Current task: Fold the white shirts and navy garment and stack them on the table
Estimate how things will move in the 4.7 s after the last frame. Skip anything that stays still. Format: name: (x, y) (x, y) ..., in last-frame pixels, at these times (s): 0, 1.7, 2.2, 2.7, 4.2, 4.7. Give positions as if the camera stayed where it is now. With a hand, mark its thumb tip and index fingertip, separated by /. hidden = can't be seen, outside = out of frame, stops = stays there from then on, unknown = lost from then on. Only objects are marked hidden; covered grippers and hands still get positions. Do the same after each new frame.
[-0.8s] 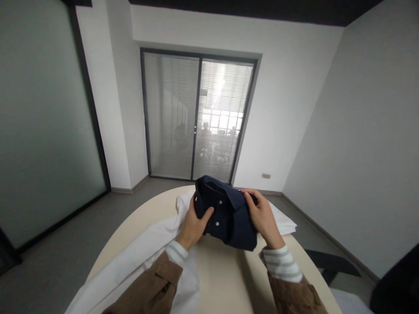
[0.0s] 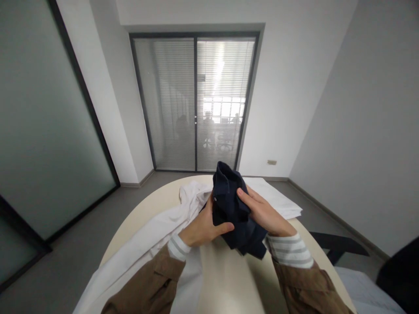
navy button shirt: (234, 212) (178, 240) (177, 236) (183, 234) (161, 236) (161, 236)
white shirt: (278, 199) (278, 199) (278, 199) (269, 194) (216, 204) (211, 222)
left hand: (234, 224)/(224, 187) (184, 200)/(186, 198) (186, 209)/(184, 201) (193, 212)/(188, 191) (206, 197)/(210, 193) unknown
right hand: (237, 188)/(226, 179) outside/(141, 296) outside (267, 203)/(269, 198) (217, 205)/(217, 203) unknown

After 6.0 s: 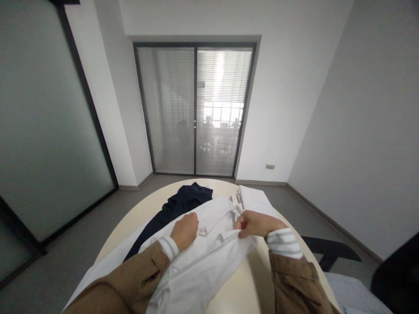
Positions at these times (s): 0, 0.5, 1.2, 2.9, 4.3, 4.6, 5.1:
white shirt: (203, 253) (194, 244) (215, 263) (180, 210) (134, 230) stops
white shirt: (259, 202) (259, 202) (259, 202) (259, 202) (213, 210) (214, 234) (211, 220)
left hand: (196, 221)/(196, 223) (169, 192)/(172, 196) (201, 286)/(215, 254) (167, 258)/(172, 229) (203, 219)/(192, 201) (209, 221)/(206, 208) (163, 210)/(164, 205)
right hand: (239, 237)/(239, 236) (234, 233)/(233, 214) unknown

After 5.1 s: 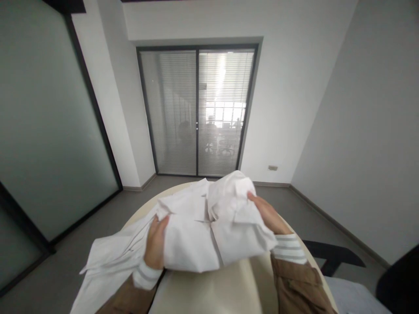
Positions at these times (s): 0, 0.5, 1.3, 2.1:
white shirt: (213, 227) (205, 258) (196, 231) (214, 238)
left hand: (167, 215)/(168, 210) (155, 231)/(154, 215) (141, 197)/(141, 196) (188, 276)/(187, 238)

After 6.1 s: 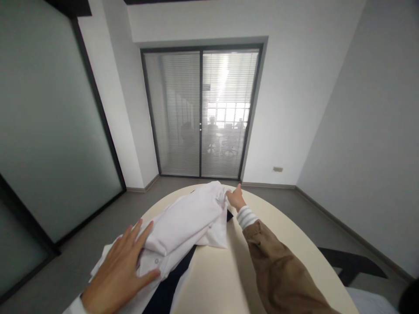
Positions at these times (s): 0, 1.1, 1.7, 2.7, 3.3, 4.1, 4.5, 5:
white shirt with button cuffs: (183, 225) (178, 204) (172, 209) (172, 209) (172, 209) (184, 202) (194, 222) (220, 240)
left hand: (153, 268)/(152, 227) (169, 232)/(166, 211) (219, 243)/(221, 230) (220, 242)/(221, 229) (212, 228)/(213, 219) (189, 208)/(191, 202) (209, 234)/(209, 231) (221, 227)/(223, 228)

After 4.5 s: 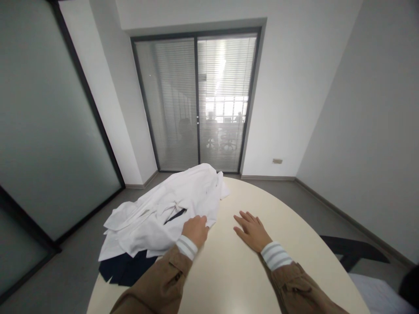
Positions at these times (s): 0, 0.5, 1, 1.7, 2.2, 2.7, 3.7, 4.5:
white shirt with button cuffs: (190, 214) (217, 231) (220, 249) (214, 240) (215, 244) (214, 245) (223, 242) (222, 237)
left hand: (206, 225)/(206, 222) (218, 217)/(220, 218) (227, 241)/(220, 213) (188, 209)/(189, 205) (206, 219)/(206, 213) (190, 202)/(191, 202) (200, 207)/(203, 205) (196, 215)/(198, 204)
right hand: (236, 228)/(235, 217) (233, 220)/(227, 223) (229, 224)/(226, 214) (248, 219)/(252, 221) (233, 222)/(233, 214) (238, 224)/(238, 227) (256, 225)/(259, 206) (228, 268)/(227, 253)

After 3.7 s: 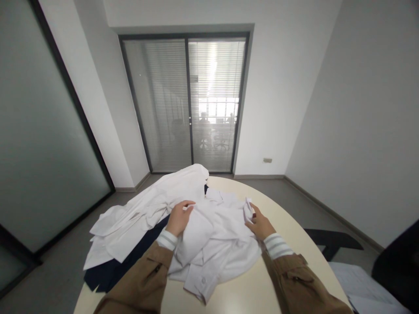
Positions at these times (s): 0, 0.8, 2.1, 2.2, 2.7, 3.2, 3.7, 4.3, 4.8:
white shirt with button cuffs: (215, 240) (213, 235) (228, 266) (228, 264) (225, 257) (226, 252) (227, 247) (226, 244) (219, 237)
left hand: (192, 207)/(195, 205) (188, 216)/(190, 204) (205, 270)/(209, 243) (201, 261)/(208, 243) (172, 227)/(175, 211) (203, 213)/(205, 207) (200, 208)/(205, 202) (206, 256)/(210, 230) (207, 269)/(214, 239)
right hand: (246, 222)/(249, 204) (219, 265)/(218, 251) (247, 233)/(250, 221) (245, 237)/(249, 223) (253, 231)/(253, 218) (242, 236)/(242, 219) (243, 221)/(245, 211) (235, 218)/(234, 206) (203, 207)/(202, 198)

